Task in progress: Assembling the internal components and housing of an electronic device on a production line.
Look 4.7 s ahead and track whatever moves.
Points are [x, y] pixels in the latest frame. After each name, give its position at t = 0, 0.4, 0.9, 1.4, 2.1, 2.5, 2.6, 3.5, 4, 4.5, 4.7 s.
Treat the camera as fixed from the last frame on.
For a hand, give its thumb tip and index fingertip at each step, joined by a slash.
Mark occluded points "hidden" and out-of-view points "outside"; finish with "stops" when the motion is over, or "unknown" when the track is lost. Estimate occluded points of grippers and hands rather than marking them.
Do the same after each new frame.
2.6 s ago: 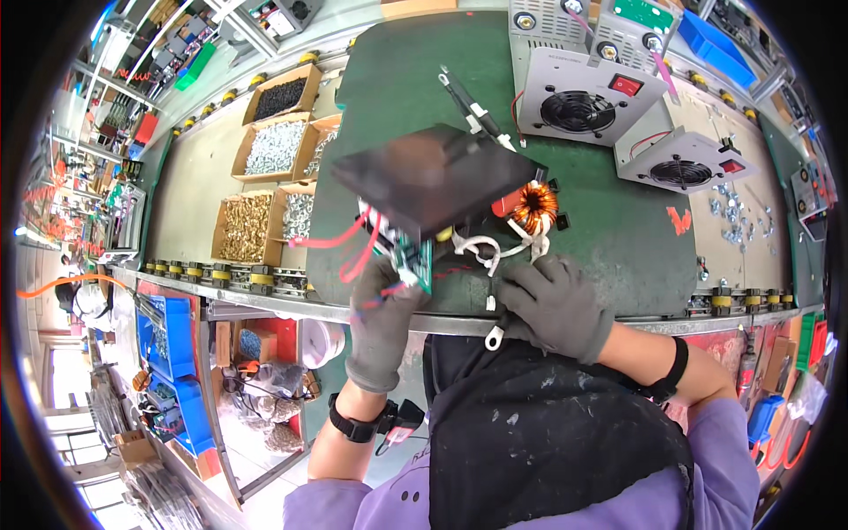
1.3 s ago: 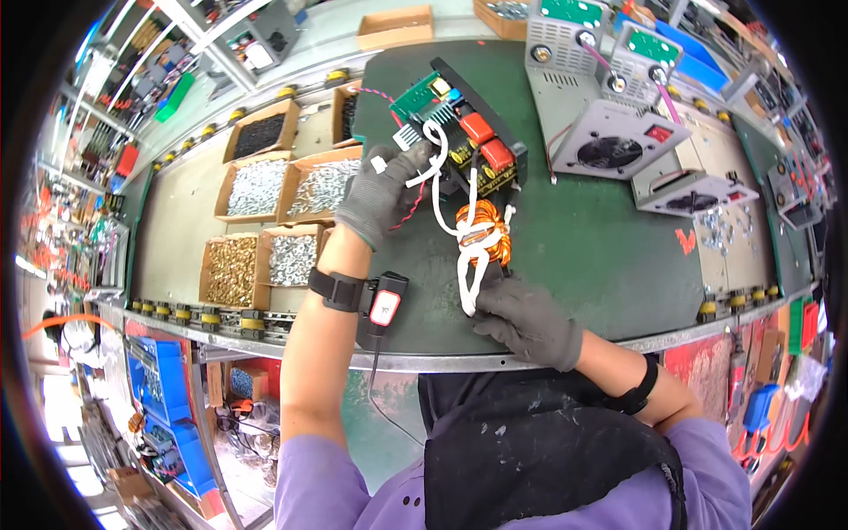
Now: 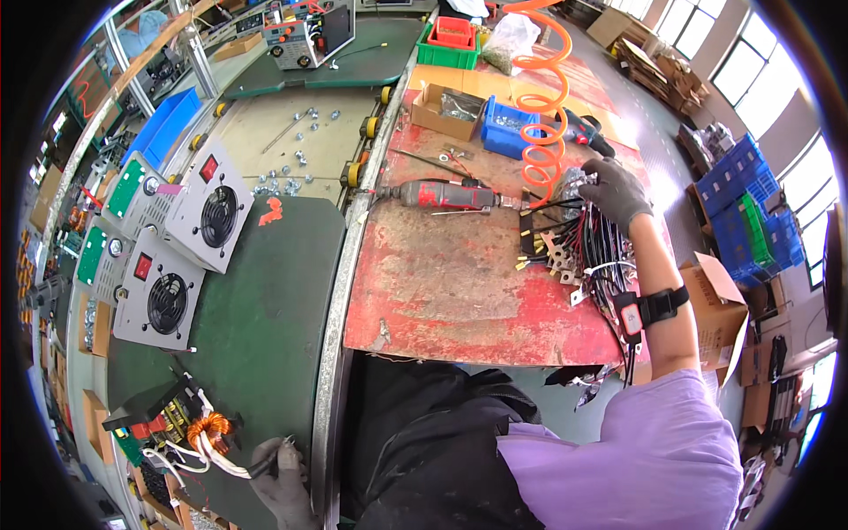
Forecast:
copper shunt with red and black wires: [590, 205] [609, 173] [385, 294] [291, 404] [252, 385] [306, 424] [309, 427] [270, 417] [284, 402] [280, 410] [286, 406]
red and gray pneumatic screwdriver: [444, 196] [444, 196] [444, 196] [444, 196] [444, 196] [444, 196] [444, 196] [444, 196] [429, 187] [329, 403] [350, 385]
left hand: [284, 448]/[285, 445] [325, 476]/[324, 471] [334, 416]/[289, 370] [271, 405]/[272, 358] [241, 393]/[231, 347] [324, 474]/[326, 460] [329, 467]/[328, 455] [275, 433]/[263, 428] [290, 419]/[279, 412] [293, 417]/[279, 413] [297, 417]/[278, 410]
right hand: [595, 179]/[596, 167] [648, 95]/[651, 94] [370, 211]/[332, 184] [189, 266]/[189, 262] [269, 362]/[278, 360] [309, 398]/[315, 393] [315, 407]/[318, 401] [352, 330]/[331, 311] [445, 201]/[443, 177] [360, 415]/[353, 405] [383, 404]/[369, 389]

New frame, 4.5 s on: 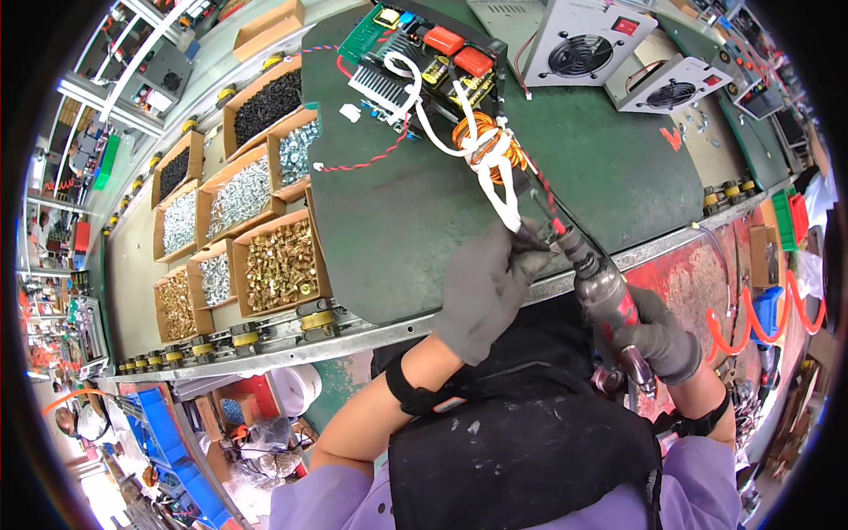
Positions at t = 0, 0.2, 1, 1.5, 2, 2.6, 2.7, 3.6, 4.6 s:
red and gray pneumatic screwdriver: [607, 298] [632, 312] [646, 359] [574, 374] [511, 357] [552, 365] [558, 368] [619, 376] [595, 347]
brass bolt: hidden hidden hidden hidden [377, 283] [456, 299] [461, 297] [569, 271] [551, 245]
left hand: [541, 254]/[531, 234] [532, 255]/[534, 232] [302, 255]/[296, 247] [292, 254]/[291, 246] [356, 282]/[383, 268] [453, 280]/[454, 286] [473, 272]/[476, 282] [529, 257]/[517, 227] [534, 260]/[547, 232]
right hand: [618, 339]/[595, 317] [636, 354]/[615, 324] [664, 433]/[630, 364] [577, 434]/[574, 375] [518, 416]/[522, 351] [551, 418]/[561, 361] [556, 420]/[565, 364] [614, 417]/[610, 382] [585, 387]/[584, 365]

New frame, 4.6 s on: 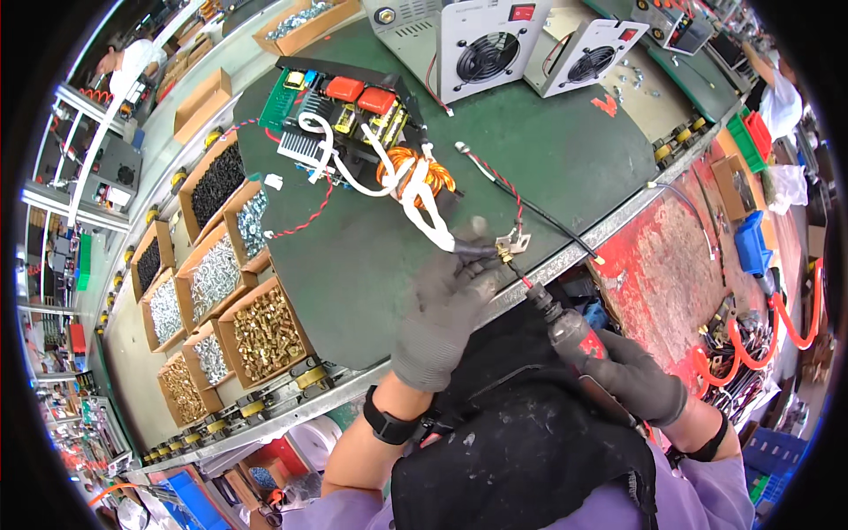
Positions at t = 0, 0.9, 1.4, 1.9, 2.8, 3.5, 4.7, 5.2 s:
copper shunt with red and black wires: [511, 245] [519, 227] [535, 214] [540, 212] [511, 231] [502, 222] [516, 196] [516, 200]
red and gray pneumatic screwdriver: [574, 338] [568, 320] [582, 302] [587, 303] [572, 322] [571, 322] [587, 325] [590, 327]
brass bolt: [505, 253] [513, 233] [532, 223] [538, 223] [509, 238] [505, 233] stops
left hand: [488, 274]/[496, 243] [463, 281]/[459, 236] [281, 286]/[280, 272] [220, 347]/[215, 344] [467, 249]/[461, 236] [511, 239]/[501, 225] [492, 209]/[501, 205] [478, 227]/[496, 200]
right hand: [573, 379]/[570, 356] [572, 345]/[560, 327] [591, 330]/[576, 306] [598, 331]/[584, 305] [583, 347]/[566, 331] [581, 354]/[570, 338] [597, 368]/[569, 328] [596, 380]/[573, 335]

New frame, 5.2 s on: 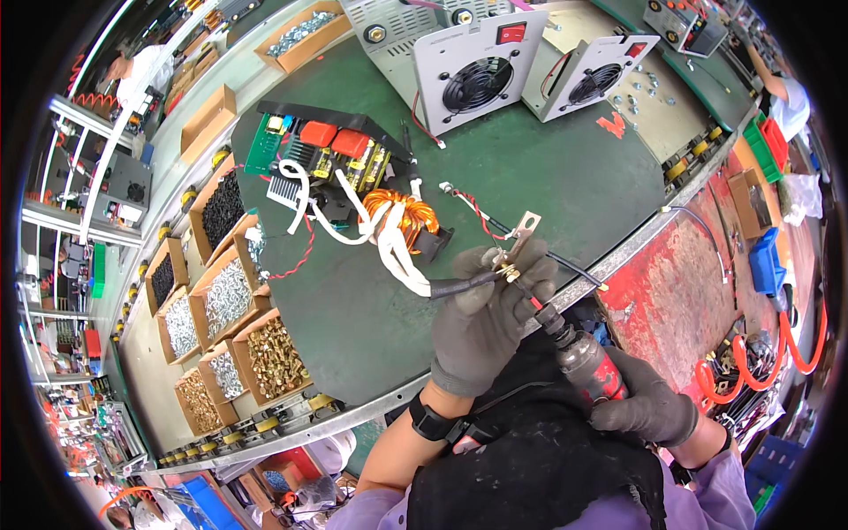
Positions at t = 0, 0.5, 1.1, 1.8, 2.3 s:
copper shunt with red and black wires: [519, 241] [497, 253] [506, 261] [515, 247] [522, 247]
left hand: [478, 273]/[499, 239] [488, 267]/[495, 248] [497, 287]/[507, 249] [507, 260]/[504, 246] [509, 259]/[509, 247]
right hand: [588, 424]/[574, 371] [586, 427]/[576, 377] [585, 427]/[581, 377] [574, 416]/[579, 376] [571, 417]/[580, 369]

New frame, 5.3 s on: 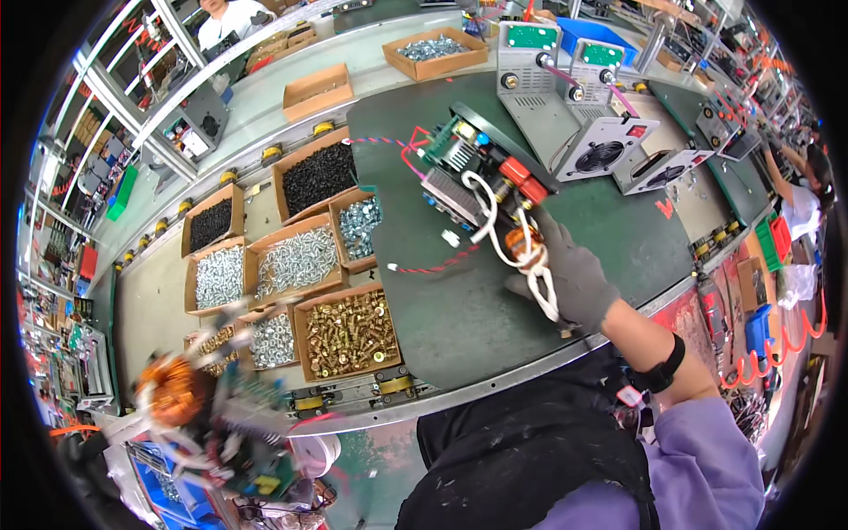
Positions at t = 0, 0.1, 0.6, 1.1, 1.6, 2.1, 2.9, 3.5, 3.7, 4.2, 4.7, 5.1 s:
circuit board assembly with copper coil: [484, 179] [466, 160] [420, 88] stops
copper shunt with red and black wires: [570, 329] [544, 318] [493, 154] stops
circuit board assembly with copper coil and heat sink: [219, 424] [270, 385] [423, 287] [482, 239] [487, 229] [478, 214] [468, 219] stops
copper shunt with red and black wires: hidden hidden hidden hidden hidden hidden [781, 408] [795, 375] hidden [751, 366] [603, 312] [592, 311]
right hand: [517, 283]/[542, 214] [493, 258]/[516, 191] [526, 123]/[515, 100] [619, 282]/[579, 278] [591, 197]/[564, 239] [638, 344]/[640, 323] unknown

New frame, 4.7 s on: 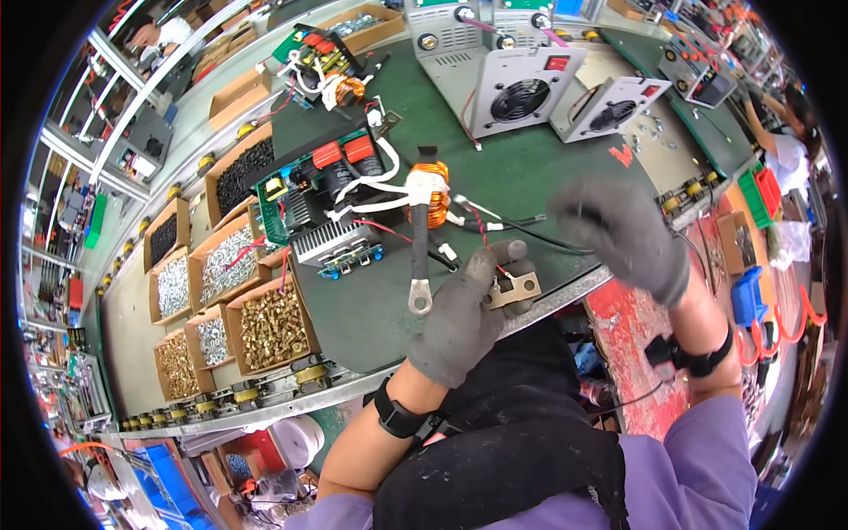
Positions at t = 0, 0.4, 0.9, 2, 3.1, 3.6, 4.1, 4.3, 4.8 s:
copper shunt with red and black wires: [514, 289] [495, 289] [449, 303] hidden hidden hidden [417, 315] [438, 302] [456, 286]
green conveyor pallet: [705, 126] [705, 126] [705, 126] [699, 100] [693, 136] [683, 138] [648, 137] [637, 126] [637, 126]
partly assembled welder chassis: [697, 77] [697, 77] [697, 77] [700, 69] [656, 68] [652, 67] [622, 80] [614, 66] [614, 66]
left hand: [522, 284]/[519, 252] [485, 278]/[487, 257] [409, 293]/[432, 301] [409, 270]/[404, 256] [429, 212]/[423, 212] [418, 223]/[412, 225] [397, 311]/[395, 318] [415, 301]/[417, 302] [438, 298]/[442, 295]
right hand: [567, 224]/[561, 202] [521, 278]/[521, 283] [483, 290]/[487, 300] [685, 134]/[691, 132] [639, 165]/[637, 137] [635, 175]/[631, 153] [639, 167]/[631, 136] [644, 164]/[635, 136] [661, 153]/[654, 141]

